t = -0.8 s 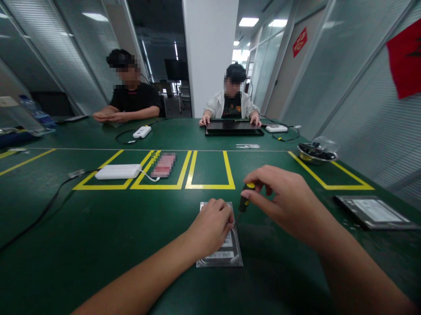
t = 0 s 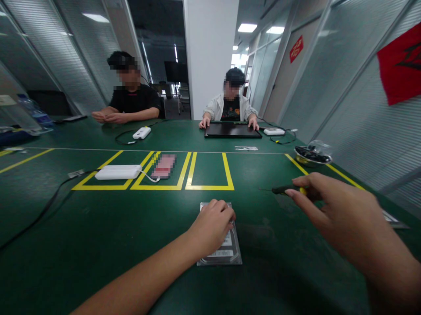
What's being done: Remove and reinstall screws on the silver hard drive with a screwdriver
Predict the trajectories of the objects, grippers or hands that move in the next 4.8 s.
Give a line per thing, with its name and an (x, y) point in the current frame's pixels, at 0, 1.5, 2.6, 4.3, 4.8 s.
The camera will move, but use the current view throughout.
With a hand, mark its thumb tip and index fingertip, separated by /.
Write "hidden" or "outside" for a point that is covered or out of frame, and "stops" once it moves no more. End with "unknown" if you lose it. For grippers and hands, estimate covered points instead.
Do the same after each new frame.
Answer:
black and yellow screwdriver: (282, 190) (298, 222) stops
left hand: (231, 223)/(235, 221) (225, 235)/(236, 227) stops
right hand: (291, 189)/(295, 189) (293, 229)/(294, 223) (328, 224)/(326, 222) (329, 216)/(331, 219) (255, 224)/(248, 225)

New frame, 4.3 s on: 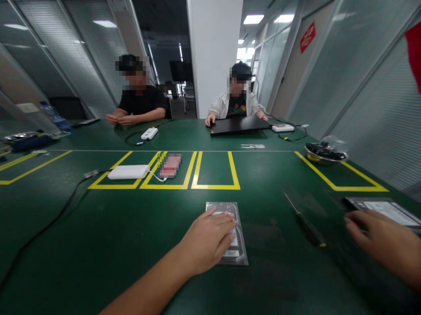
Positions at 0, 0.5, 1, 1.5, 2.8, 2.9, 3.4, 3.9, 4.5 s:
small silver screw: hidden (254, 222) (242, 231) (243, 236) (242, 236) (242, 236) (236, 243) (242, 242) hidden
left hand: (233, 237)/(243, 225) (232, 235)/(242, 225) (234, 235)/(240, 229) (242, 245)/(249, 245) (241, 245)/(245, 242) (239, 244)/(243, 241) (233, 243)/(238, 248) (237, 242)/(244, 243) (235, 249)/(239, 253)
right hand: (344, 219)/(346, 221) (261, 226)/(254, 226) (246, 232)/(242, 238) (244, 239)/(242, 249) (245, 239)/(242, 251) (245, 240)/(239, 250) (245, 253)/(236, 231) (250, 271)/(231, 231) (250, 270)/(231, 232)

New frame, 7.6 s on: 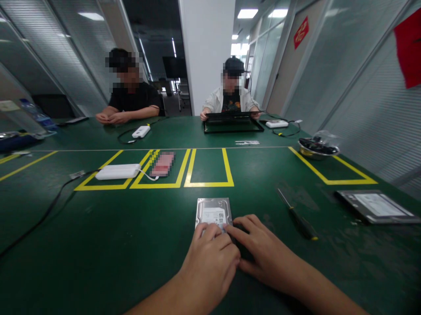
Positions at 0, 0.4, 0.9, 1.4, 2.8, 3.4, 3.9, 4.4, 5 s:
black and yellow screwdriver: (297, 218) (297, 218) (297, 218) (297, 217) (296, 214) (295, 214) (295, 214) (277, 194) (287, 203)
right hand: (238, 256)/(223, 229) (239, 256)/(223, 229) (252, 238)/(247, 230) (287, 210)/(290, 205) (300, 218)/(294, 212) (299, 218)/(293, 211) (299, 218)/(294, 210) (281, 200)/(275, 190) (298, 187)/(289, 180)

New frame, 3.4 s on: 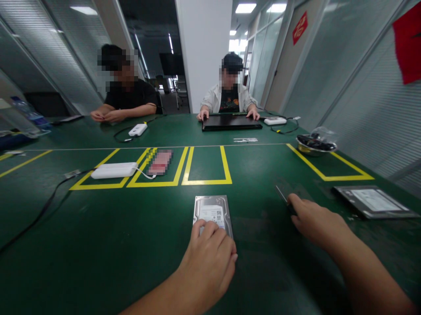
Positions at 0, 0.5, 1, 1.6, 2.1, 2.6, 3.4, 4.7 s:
black and yellow screwdriver: (293, 210) (292, 210) (275, 191) (285, 199) (262, 219) (256, 227) (255, 228) (254, 238)
right hand: (297, 214)/(291, 207) (296, 214)/(291, 207) (279, 196)/(273, 186) (296, 183)/(287, 177) (271, 211)/(268, 196) (262, 222)/(259, 203) (259, 222)/(262, 205) (258, 245)/(251, 213)

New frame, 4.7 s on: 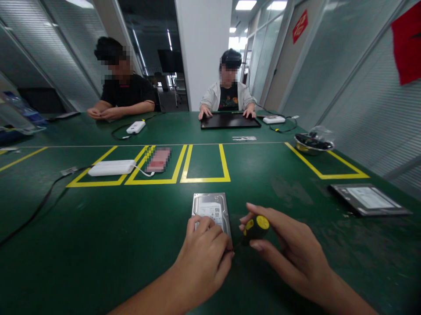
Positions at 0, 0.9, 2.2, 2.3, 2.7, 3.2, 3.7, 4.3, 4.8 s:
black and yellow screwdriver: (250, 232) (252, 231) (239, 235) (238, 235) (233, 237) (236, 236) (242, 236) (240, 236) (238, 234)
right hand: (255, 239)/(248, 208) (260, 237)/(260, 218) (245, 244)/(238, 226) (242, 244)/(236, 223) (233, 248)/(228, 237) (239, 241)/(227, 229) (244, 249)/(239, 227) (249, 244)/(235, 224) (256, 234)/(237, 223)

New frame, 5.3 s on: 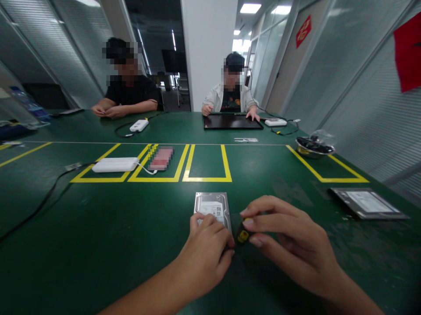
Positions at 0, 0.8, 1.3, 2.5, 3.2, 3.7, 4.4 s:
right hand: (255, 237)/(245, 227) (258, 232)/(239, 216) (251, 234)/(244, 219) (251, 236)/(247, 220) (253, 237)/(238, 218) (251, 237)/(242, 226) (251, 235)/(245, 220)

